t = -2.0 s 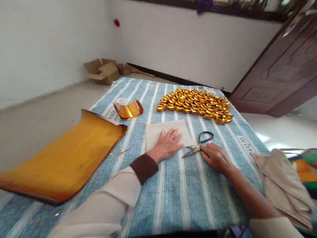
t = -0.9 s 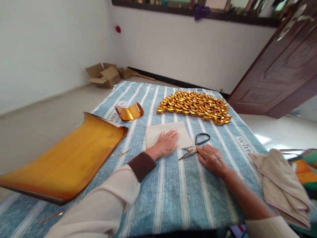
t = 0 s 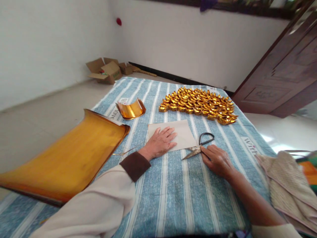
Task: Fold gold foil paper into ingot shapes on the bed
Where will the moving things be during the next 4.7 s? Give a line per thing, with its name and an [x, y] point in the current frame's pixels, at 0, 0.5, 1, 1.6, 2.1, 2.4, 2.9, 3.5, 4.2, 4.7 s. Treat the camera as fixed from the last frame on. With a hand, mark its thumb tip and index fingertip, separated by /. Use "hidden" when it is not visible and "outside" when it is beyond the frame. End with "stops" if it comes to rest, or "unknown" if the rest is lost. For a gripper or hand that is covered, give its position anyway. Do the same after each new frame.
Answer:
black-handled scissors: [199, 149] [194, 146] [197, 151] [192, 150] [190, 150] [187, 151] [185, 152] [183, 154] [179, 156] [174, 157]
right hand: [202, 153]/[199, 150] [198, 150]/[195, 148] [201, 155]/[197, 151] [196, 153]/[192, 150] [194, 153]/[191, 150] [192, 153]/[189, 151] [190, 154]/[187, 152] [189, 156]/[186, 154] [186, 156]/[183, 155] [181, 156]/[179, 157]

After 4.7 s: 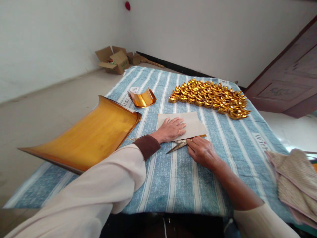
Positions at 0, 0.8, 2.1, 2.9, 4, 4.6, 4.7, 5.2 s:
black-handled scissors: [184, 143] [182, 145] [242, 139] [246, 141] stops
white-backed gold foil sheet: [181, 126] [181, 126] [180, 125] [175, 126] [177, 134] [189, 144] [205, 169] [197, 174]
left hand: [185, 130]/[186, 125] [185, 131]/[186, 126] [183, 133]/[184, 125] [181, 142]/[181, 135] [180, 151]/[180, 150] [193, 163]/[202, 164] [198, 171]/[212, 178] [185, 171]/[189, 175]
right hand: [189, 144]/[187, 146] [186, 146]/[185, 148] [240, 140]/[239, 141] [187, 143]/[188, 137] [184, 151]/[179, 150] [202, 134]/[193, 125] [211, 146]/[195, 134] [213, 162]/[211, 164]

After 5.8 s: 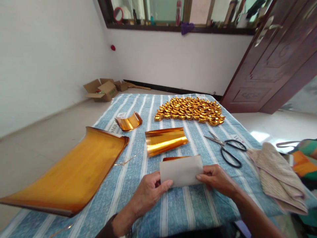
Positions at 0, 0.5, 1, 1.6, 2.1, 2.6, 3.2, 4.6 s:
left hand: [171, 181]/[171, 182] [165, 174]/[164, 160] [188, 189]/[185, 174] [190, 191]/[185, 173] [190, 194]/[185, 174] [190, 200]/[186, 174] [189, 195]/[186, 174] [167, 191]/[171, 169]
right hand: [197, 177]/[204, 184] [197, 177]/[196, 158] [196, 177]/[193, 162] [197, 174]/[194, 163] [196, 173]/[193, 164] [192, 178]/[190, 185] [194, 183]/[192, 174] [205, 182]/[201, 175]

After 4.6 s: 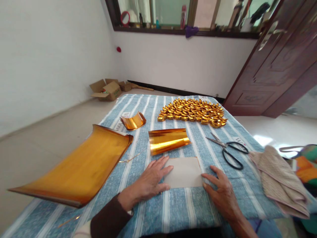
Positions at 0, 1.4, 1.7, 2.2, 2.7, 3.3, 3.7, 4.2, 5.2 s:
black-handled scissors: [227, 147] [227, 147] [227, 147] [225, 144] [222, 144] [211, 144] [209, 145] [207, 145] [205, 144]
white-backed gold foil sheet: [183, 172] [176, 163] [179, 155] [179, 152] [181, 151] [182, 147] [181, 150] [177, 148] [178, 146]
curled gold foil sheet: [169, 141] [167, 120] [167, 126] stops
left hand: [169, 188]/[173, 168] [173, 140]/[175, 132] [179, 150]/[182, 145] [182, 154]/[183, 145] [184, 165]/[186, 143] [183, 164]/[189, 143] [182, 161]/[186, 147] [186, 158]/[190, 151] [187, 155]/[190, 148]
right hand: [206, 182]/[202, 175] [194, 167]/[187, 164] [192, 155]/[188, 155] [221, 149]/[226, 152] [226, 152]/[226, 155] [219, 151]/[217, 149] [217, 152]/[215, 152] [212, 150]/[212, 151] [207, 148]/[206, 148]

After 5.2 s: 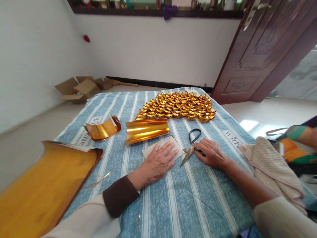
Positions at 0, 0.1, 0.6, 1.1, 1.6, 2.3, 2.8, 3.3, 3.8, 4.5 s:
black-handled scissors: [193, 148] [192, 148] [192, 148] [192, 149] [192, 149] [192, 150] [197, 153] [194, 155] [192, 157] [187, 157]
right hand: [196, 151]/[195, 150] [196, 151]/[193, 150] [196, 152]/[192, 150] [196, 152]/[193, 151] [196, 153]/[193, 151] [197, 153]/[194, 151] [202, 156]/[198, 154] [199, 157]/[197, 156] [198, 159]/[195, 157] [192, 158]/[189, 158]

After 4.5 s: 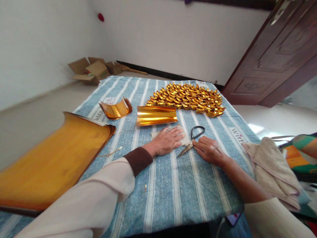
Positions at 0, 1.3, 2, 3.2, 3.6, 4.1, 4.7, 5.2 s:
black-handled scissors: [192, 143] [191, 148] [188, 150] [184, 153] [180, 153] [180, 155] [217, 146] [227, 150]
right hand: [195, 146]/[192, 146] [194, 151]/[192, 152] [192, 152]/[190, 153] [188, 154]/[186, 156] [185, 155]/[183, 157] [183, 157]/[181, 158] [218, 150]/[216, 147] [196, 147]/[196, 142]

